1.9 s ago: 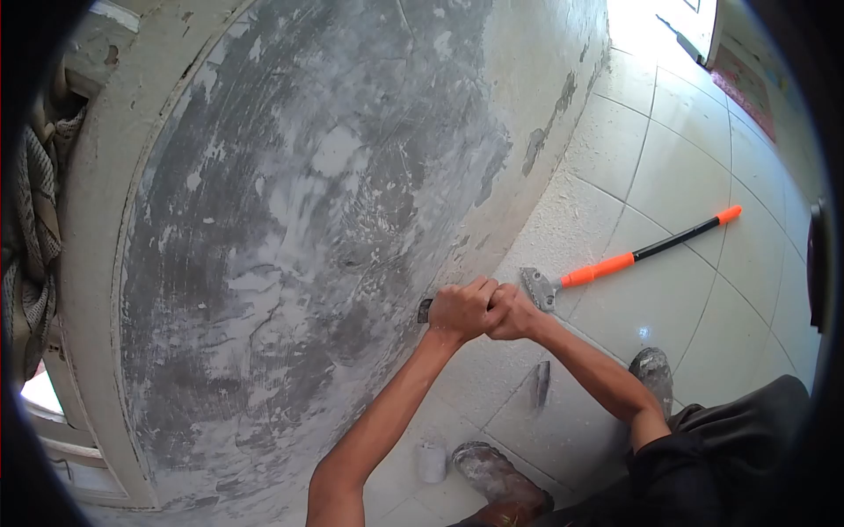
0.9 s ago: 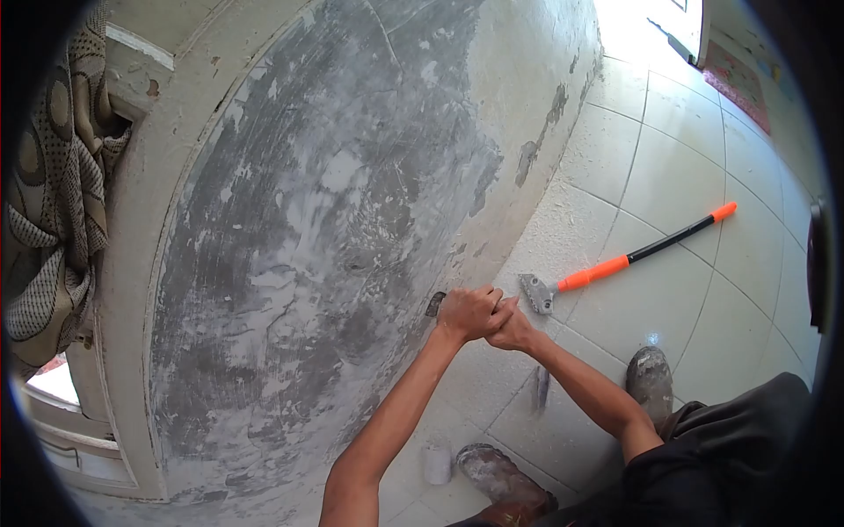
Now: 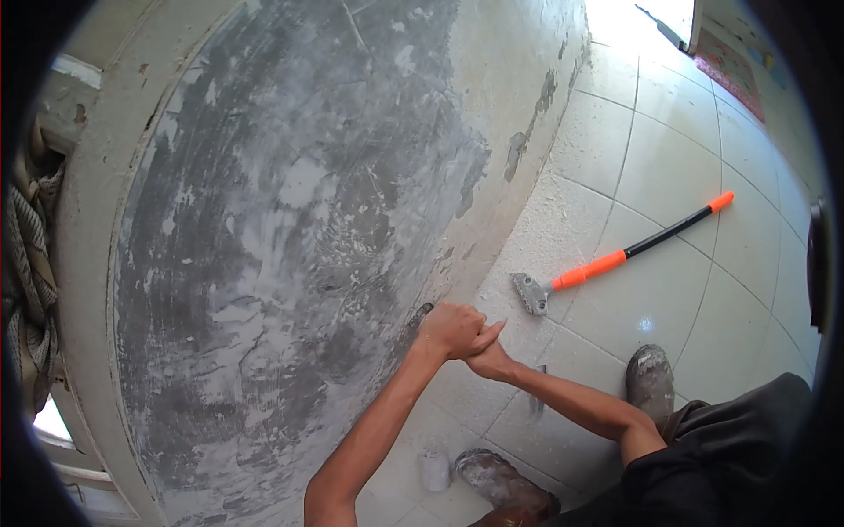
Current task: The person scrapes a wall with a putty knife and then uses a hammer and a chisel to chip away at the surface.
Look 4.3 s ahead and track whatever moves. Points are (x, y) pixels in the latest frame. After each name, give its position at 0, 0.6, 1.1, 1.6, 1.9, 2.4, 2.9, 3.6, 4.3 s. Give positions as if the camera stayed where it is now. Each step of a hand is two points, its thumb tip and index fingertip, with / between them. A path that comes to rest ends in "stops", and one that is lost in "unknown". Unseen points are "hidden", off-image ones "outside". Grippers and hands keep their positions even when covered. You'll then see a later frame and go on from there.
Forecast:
left hand: (498, 327)/(471, 330) (502, 321)/(482, 319) (498, 298)/(476, 305) (500, 319)/(477, 323) (503, 300)/(476, 307) (500, 321)/(476, 323) (502, 330)/(474, 330) (514, 311)/(486, 315) (501, 324)/(478, 324)
right hand: (457, 350)/(451, 341) (472, 342)/(465, 337) (475, 326)/(472, 319) (469, 344)/(464, 340) (477, 323)/(477, 320) (467, 343)/(463, 338) (460, 351)/(456, 344) (475, 333)/(469, 326) (469, 341)/(463, 331)

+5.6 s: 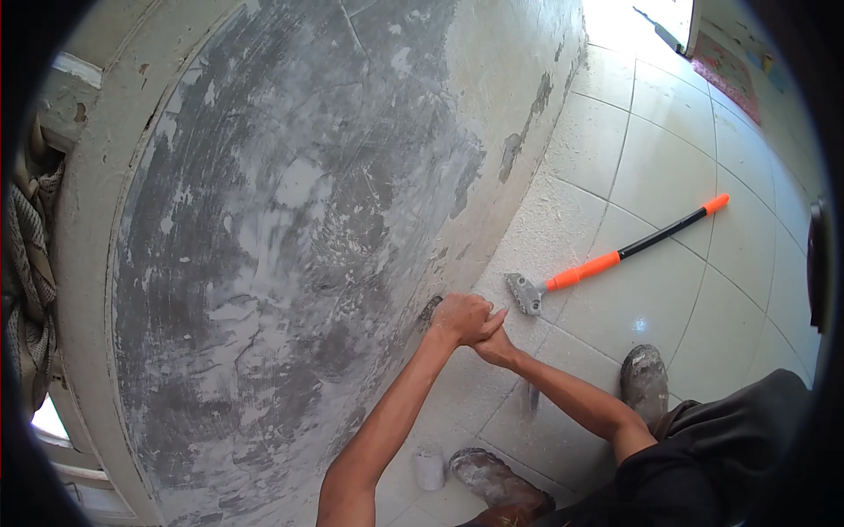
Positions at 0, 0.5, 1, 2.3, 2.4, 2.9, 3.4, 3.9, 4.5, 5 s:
metal putty knife: (430, 308) (429, 307) (425, 310) (423, 321) (426, 323) (437, 312) (436, 309) (436, 306) (427, 331) (436, 316)
left hand: (504, 312)/(478, 318) (503, 310)/(480, 312) (490, 315)/(469, 320) (494, 329)/(467, 335) (497, 331)/(470, 336) (503, 327)/(473, 335) (496, 317)/(478, 322) (495, 321)/(474, 322) (489, 332)/(478, 332) (496, 309)/(486, 307)
right hand: (468, 337)/(461, 325) (473, 333)/(468, 329) (465, 341)/(459, 334) (455, 356)/(450, 343) (456, 354)/(453, 341) (458, 349)/(454, 345) (466, 336)/(457, 327) (459, 338)/(452, 329) (467, 352)/(461, 345) (481, 332)/(478, 325)

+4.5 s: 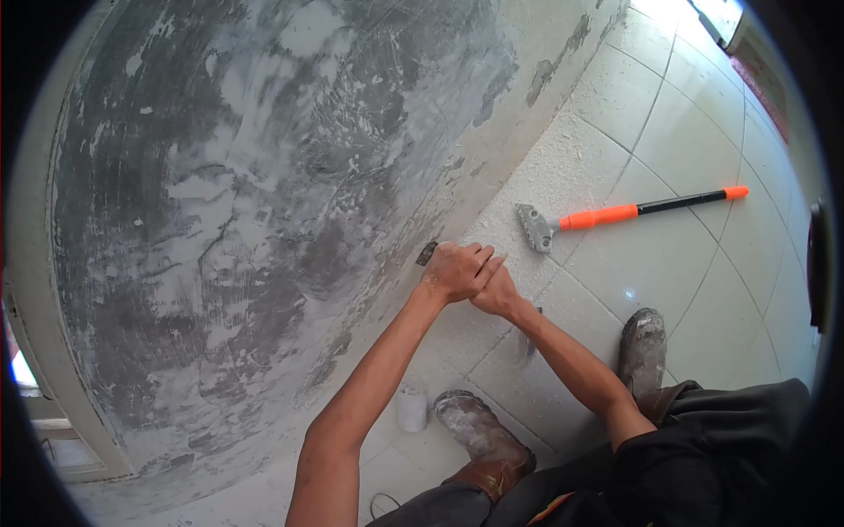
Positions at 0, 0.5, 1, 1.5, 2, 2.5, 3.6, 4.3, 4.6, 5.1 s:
metal putty knife: (427, 253) (440, 238) (431, 246) (423, 253) (419, 253) (423, 251) (417, 261) (403, 271) (399, 285) (394, 286)
left hand: (497, 261)/(484, 260) (508, 237)/(496, 234) (496, 256)/(482, 257) (489, 253)/(479, 251) (488, 256)/(479, 253) (493, 248)/(484, 244) (481, 273)/(469, 272) (469, 282)/(455, 284) (461, 286)/(455, 282) (465, 291)/(451, 293)
right hand: (467, 283)/(462, 274) (486, 263)/(482, 254) (470, 269)/(463, 257) (474, 277)/(469, 268) (468, 277)/(459, 270) (470, 280)/(461, 265) (454, 294)/(442, 279) (443, 303)/(434, 289) (446, 306)/(442, 297) (442, 315)/(430, 302)

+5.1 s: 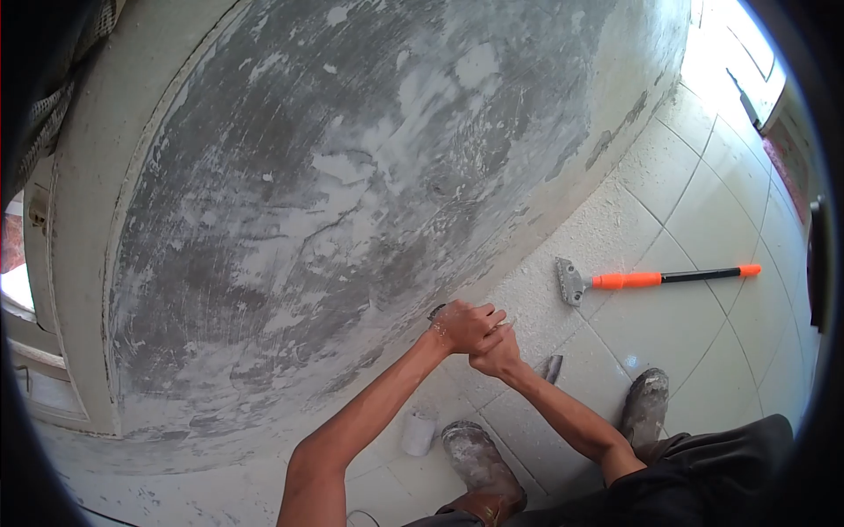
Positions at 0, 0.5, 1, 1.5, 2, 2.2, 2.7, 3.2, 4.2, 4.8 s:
metal putty knife: (437, 312) (430, 318) (428, 324) (450, 311) (456, 307) (456, 300) (462, 300) (461, 296) (468, 290) (474, 281)
left hand: (504, 328)/(490, 327) (494, 336)/(487, 332) (484, 349)/(468, 344) (509, 332)/(505, 326) (519, 323)/(501, 329) (520, 324)/(504, 327) (522, 314)/(507, 315) (526, 306)/(507, 308) (516, 335)/(490, 322) (525, 330)/(496, 316)
right hand: (474, 347)/(465, 334) (465, 352)/(460, 339) (450, 368)/(441, 352) (480, 336)/(473, 326) (484, 338)/(478, 324) (488, 338)/(483, 322) (491, 327)/(486, 313) (495, 322)/(491, 311) (468, 323)/(462, 339) (478, 314)/(471, 335)

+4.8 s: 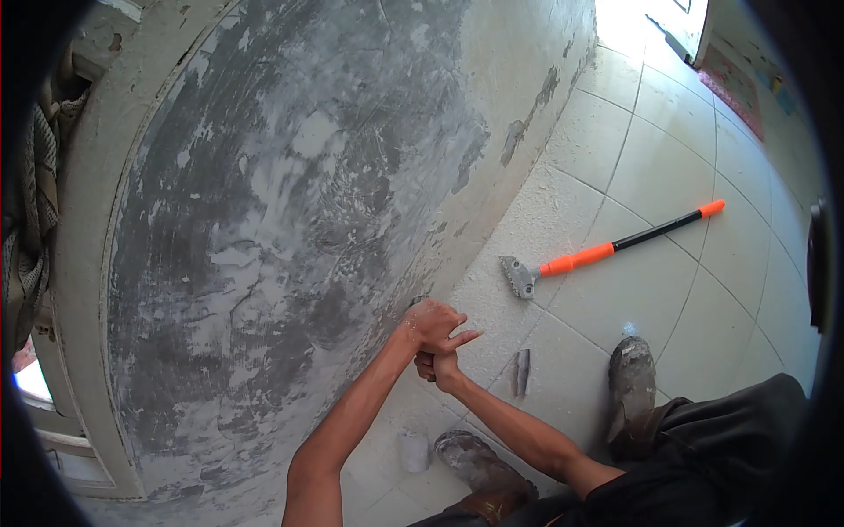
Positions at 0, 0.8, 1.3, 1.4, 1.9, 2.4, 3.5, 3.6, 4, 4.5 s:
metal putty knife: (418, 302) (419, 310) (424, 301) (419, 310) (421, 305) (428, 295) (417, 308) (413, 312) (412, 312) (392, 333)
left hand: (476, 336)/(447, 329) (477, 339)/(449, 336) (480, 329)/(452, 328) (477, 336)/(449, 335) (481, 331)/(455, 331) (487, 319)/(461, 318) (472, 334)/(445, 333) (469, 336)/(443, 336) (470, 336)/(443, 336) (450, 356)/(425, 354)
right hand: (431, 330)/(429, 351) (434, 339)/(431, 357) (436, 334)/(434, 351) (433, 342)/(431, 359) (437, 336)/(435, 355) (442, 328)/(438, 345) (428, 340)/(423, 359) (426, 346)/(422, 363) (426, 346)/(424, 362) (411, 356)/(408, 374)

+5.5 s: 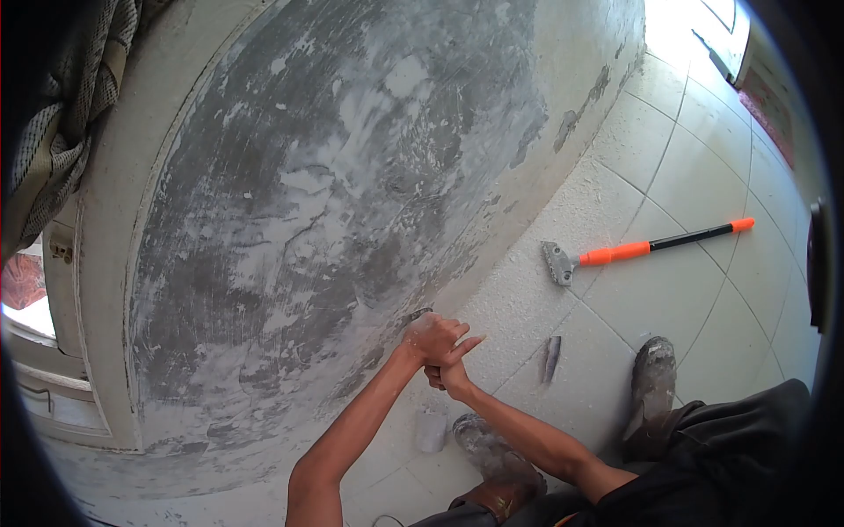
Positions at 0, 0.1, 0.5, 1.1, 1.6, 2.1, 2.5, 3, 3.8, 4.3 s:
metal putty knife: (421, 315) (422, 313) (432, 295) (422, 310) (420, 315) (468, 250) (459, 268) (466, 260) (468, 255) (478, 236)
left hand: (479, 342)/(454, 339) (480, 340)/(455, 338) (493, 328)/(464, 322) (476, 348)/(447, 338) (479, 343)/(454, 341) (530, 287)/(499, 278) (515, 318)/(488, 305) (523, 301)/(498, 293) (523, 294)/(496, 290) (529, 275)/(506, 268)
right hand: (435, 343)/(431, 358) (439, 341)/(436, 356) (446, 327)/(441, 345) (432, 334)/(426, 351) (434, 341)/(431, 361) (477, 285)/(471, 307) (462, 306)/(459, 324) (471, 294)/(471, 311) (475, 292)/(473, 309) (493, 264)/(478, 282)

